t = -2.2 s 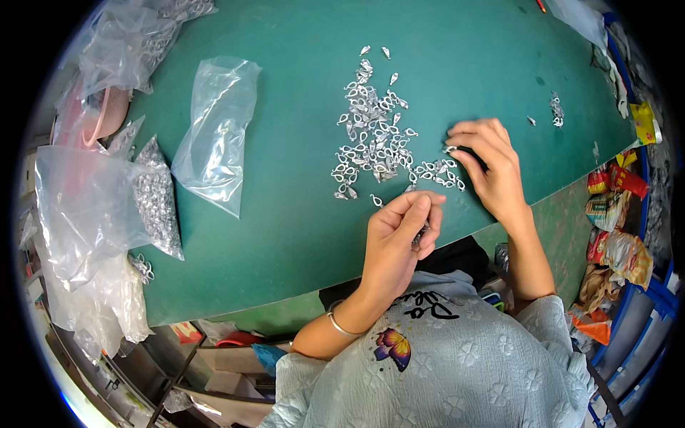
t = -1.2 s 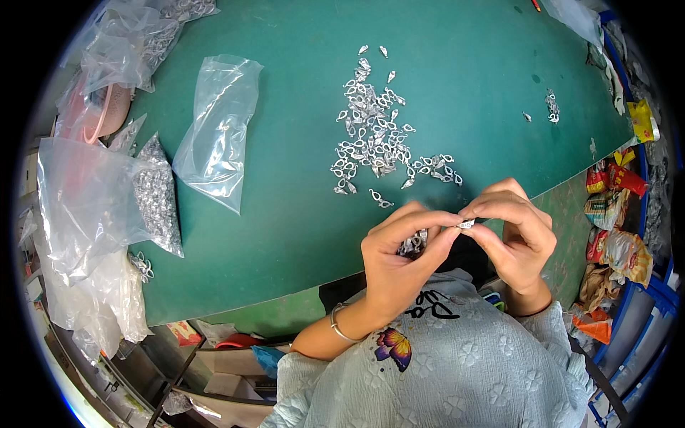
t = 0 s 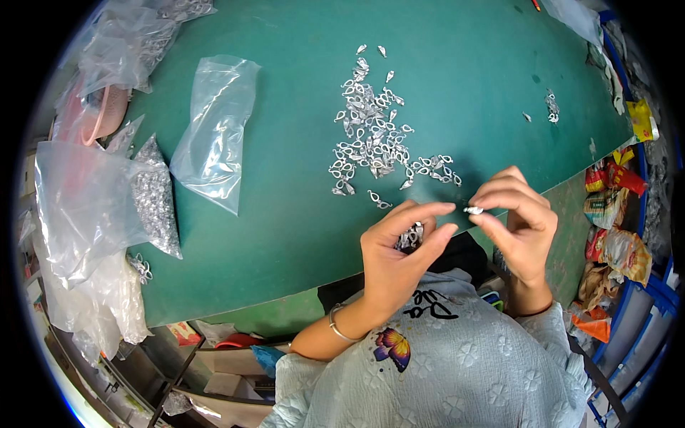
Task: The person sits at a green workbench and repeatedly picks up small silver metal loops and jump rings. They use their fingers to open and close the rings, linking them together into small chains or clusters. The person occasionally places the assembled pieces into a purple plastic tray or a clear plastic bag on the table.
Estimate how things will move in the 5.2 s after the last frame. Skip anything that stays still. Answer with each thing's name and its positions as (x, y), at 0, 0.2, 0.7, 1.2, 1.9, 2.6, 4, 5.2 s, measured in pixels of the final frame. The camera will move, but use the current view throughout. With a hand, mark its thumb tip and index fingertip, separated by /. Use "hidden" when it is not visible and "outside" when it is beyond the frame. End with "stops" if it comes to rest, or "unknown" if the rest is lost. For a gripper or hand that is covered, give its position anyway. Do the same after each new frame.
handful of silver clasps: (409, 238) (418, 241) (426, 251) (424, 256) (398, 244) (409, 248) (399, 224) (410, 239)
small silver clasp: (473, 211) (469, 231) (477, 253) (477, 257) (515, 115) stops
small silver clasp: (457, 181) (457, 181) (457, 181) (457, 181) (457, 181) (462, 231) hidden hidden
small silver clasp: hidden hidden hidden hidden hidden hidden (452, 170) (463, 228)
left hand: (445, 228)/(447, 211) (459, 235)/(462, 220) (465, 251)/(473, 238) (464, 255)/(473, 241) (400, 199)/(416, 187) (448, 236)/(452, 223) (418, 199)/(437, 200) (453, 232)/(451, 221)
right hand: (473, 215)/(478, 203) (463, 239)/(474, 223) (469, 256)/(483, 244) (466, 262)/(486, 249) (473, 182)/(484, 163) (461, 233)/(470, 221) (466, 169)/(466, 162) (463, 235)/(466, 220)

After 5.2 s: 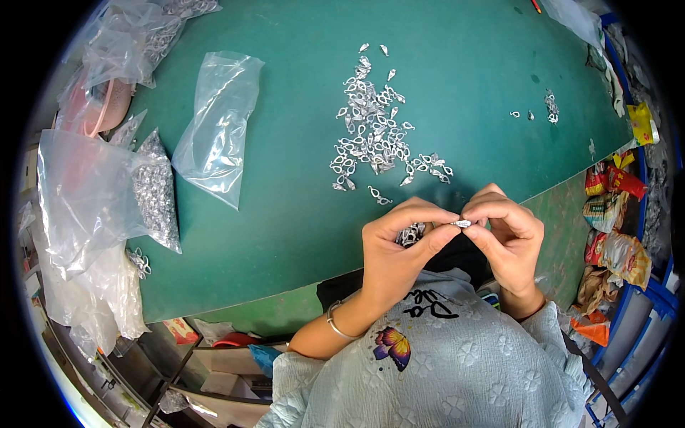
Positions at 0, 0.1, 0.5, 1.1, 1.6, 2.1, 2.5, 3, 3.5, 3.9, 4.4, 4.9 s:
handful of silver clasps: (410, 234) (410, 235) (410, 238) (411, 239) (418, 242) (423, 242) (423, 240) (405, 233) (408, 225) (407, 236) (392, 215) (391, 222)
small silver clasp: (462, 224) (462, 226) (464, 228) (466, 229) (473, 238) (473, 241) (473, 240) hidden hidden hidden hidden hidden
small silver clasp: hidden hidden hidden hidden hidden hidden hidden (442, 162) (453, 202) (459, 222) (442, 180) (491, 128)
left hand: (453, 227)/(451, 216) (453, 230)/(453, 217) (453, 234)/(454, 221) (455, 236)/(456, 224) (459, 240)/(463, 226) (462, 242)/(466, 232) (461, 240)/(464, 231) (421, 218)/(425, 221) (434, 219)/(438, 200) (446, 230)/(446, 216) (419, 197)/(424, 188) (414, 195)/(427, 193)
right hand: (463, 230)/(466, 215) (463, 232)/(466, 217) (463, 235)/(467, 220) (464, 234)/(469, 221) (465, 247)/(477, 232) (465, 251)/(478, 236) (467, 249)/(478, 233) (455, 170)/(457, 159) (460, 207)/(465, 195) (461, 228)/(470, 214) (451, 187)/(454, 178) (499, 135)/(503, 130)

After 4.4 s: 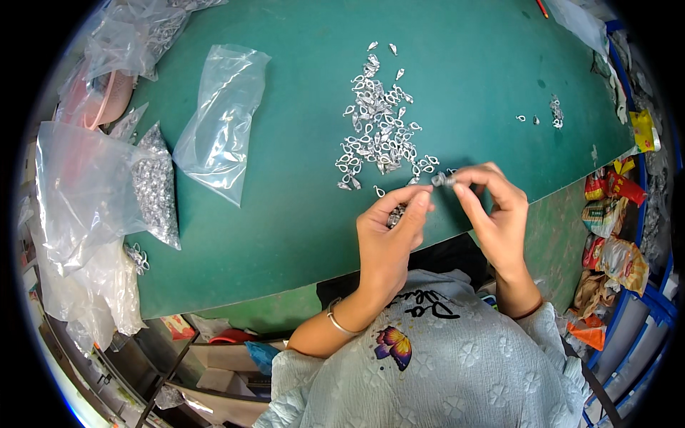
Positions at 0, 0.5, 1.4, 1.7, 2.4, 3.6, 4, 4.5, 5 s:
handful of silver clasps: (397, 216) (396, 223) hidden hidden hidden (419, 234) (423, 237) (396, 223) (390, 219)
small silver clasp: (448, 182) (497, 132) (510, 115) stops
small silver clasp: hidden hidden hidden hidden hidden (479, 222) (483, 227) (511, 122) (520, 120)
left hand: (425, 198)/(429, 189) (419, 196)/(432, 195) (397, 158)/(400, 180) (397, 145)/(391, 178) (396, 160)/(389, 188) (460, 226)/(465, 211) (463, 231)/(468, 215) (421, 199)/(431, 191) (411, 194)/(424, 189)
right hand: (457, 190)/(460, 180) (505, 138)/(508, 133) (434, 157)/(435, 146) (403, 156)/(413, 151) (399, 168)/(407, 164) (476, 233)/(484, 193) (474, 238)/(486, 219) (513, 128)/(519, 123) (463, 184)/(463, 172)

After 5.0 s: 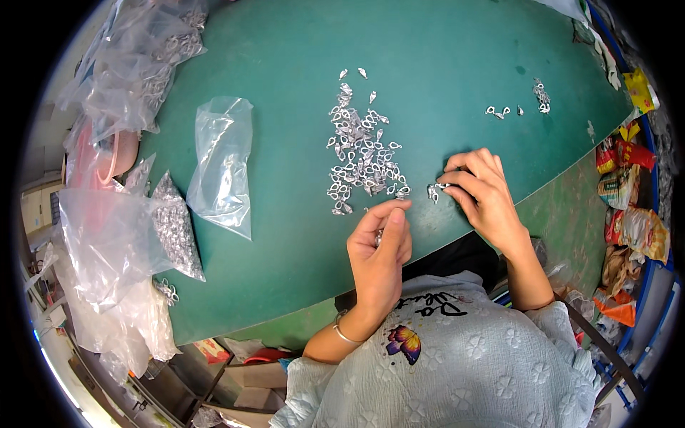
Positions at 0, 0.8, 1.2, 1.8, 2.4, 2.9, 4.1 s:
handful of silver clasps: (380, 238) (406, 250) (381, 238) (380, 239) (400, 232) (432, 223) (437, 223)
small silver clasp: (441, 186) (451, 231) (474, 145) (494, 130) (488, 154) (481, 208) (483, 212)
left hand: (395, 212)/(408, 205) (445, 237)/(447, 222) (410, 219)/(408, 203) (404, 219)/(403, 207) (431, 218)/(428, 201) (468, 213)/(471, 200) (469, 212)/(476, 205)
right hand: (452, 191)/(449, 179) (456, 234)/(453, 221) (483, 151)/(487, 149) (443, 202)/(430, 189) (489, 163)/(493, 156) (476, 218)/(488, 203) (476, 225)/(488, 213)

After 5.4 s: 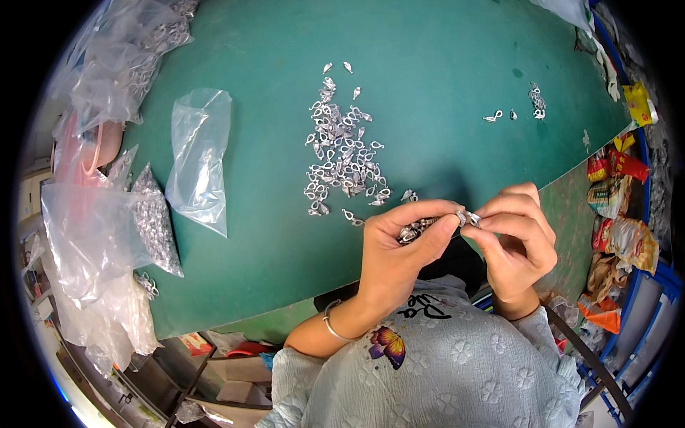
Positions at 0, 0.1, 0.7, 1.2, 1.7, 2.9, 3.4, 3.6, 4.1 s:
handful of silver clasps: (416, 229) (417, 230) (422, 242) (427, 271) (428, 295) (423, 325) (416, 316) (415, 305) (404, 315)
small silver clasp: (473, 218) (472, 220) (477, 238) (484, 280) (485, 314) (477, 302) (468, 288) (468, 288) (472, 298)
small silver clasp: (461, 217) (461, 218) (469, 234) (477, 269) (478, 300) (462, 314) (454, 307) (457, 300) (444, 308)
left hand: (451, 219)/(455, 204) (451, 222)/(457, 207) (453, 232)/(466, 220) (459, 261)/(481, 252) (460, 291)/(480, 273) (442, 308)/(477, 281) (434, 304)/(470, 274) (440, 298)/(468, 270) (432, 304)/(463, 281)
right hand: (462, 229)/(482, 220) (462, 231)/(482, 220) (467, 243)/(484, 239) (471, 271)/(493, 275) (474, 299)/(495, 295) (479, 290)/(491, 286) (466, 283)/(479, 274) (466, 281)/(480, 273) (465, 282)/(483, 288)

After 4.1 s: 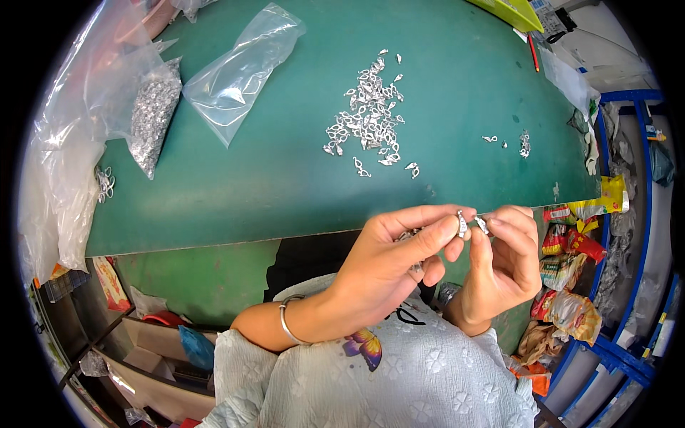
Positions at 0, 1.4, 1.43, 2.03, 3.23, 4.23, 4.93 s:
handful of silver clasps: (412, 242) (413, 212) (412, 211) (412, 173) (431, 145) (452, 185) (422, 164)
small silver clasp: (482, 225) (485, 214) (484, 212) (471, 138) (494, 101) (494, 101) (467, 142)
small silver clasp: (461, 225) (467, 207) (466, 205) (473, 169) (505, 155) (527, 171) (450, 150)
left hand: (448, 223)/(470, 216) (447, 199)/(466, 203) (447, 196)/(466, 202) (453, 163)/(464, 162) (477, 147)/(494, 148) (506, 142)/(524, 175) (441, 138)/(449, 148)
right hand: (466, 227)/(490, 220) (470, 219)/(493, 209) (470, 218)/(492, 207) (475, 145)/(480, 138) (495, 167)/(523, 142) (506, 184)/(544, 160) (472, 148)/(480, 140)

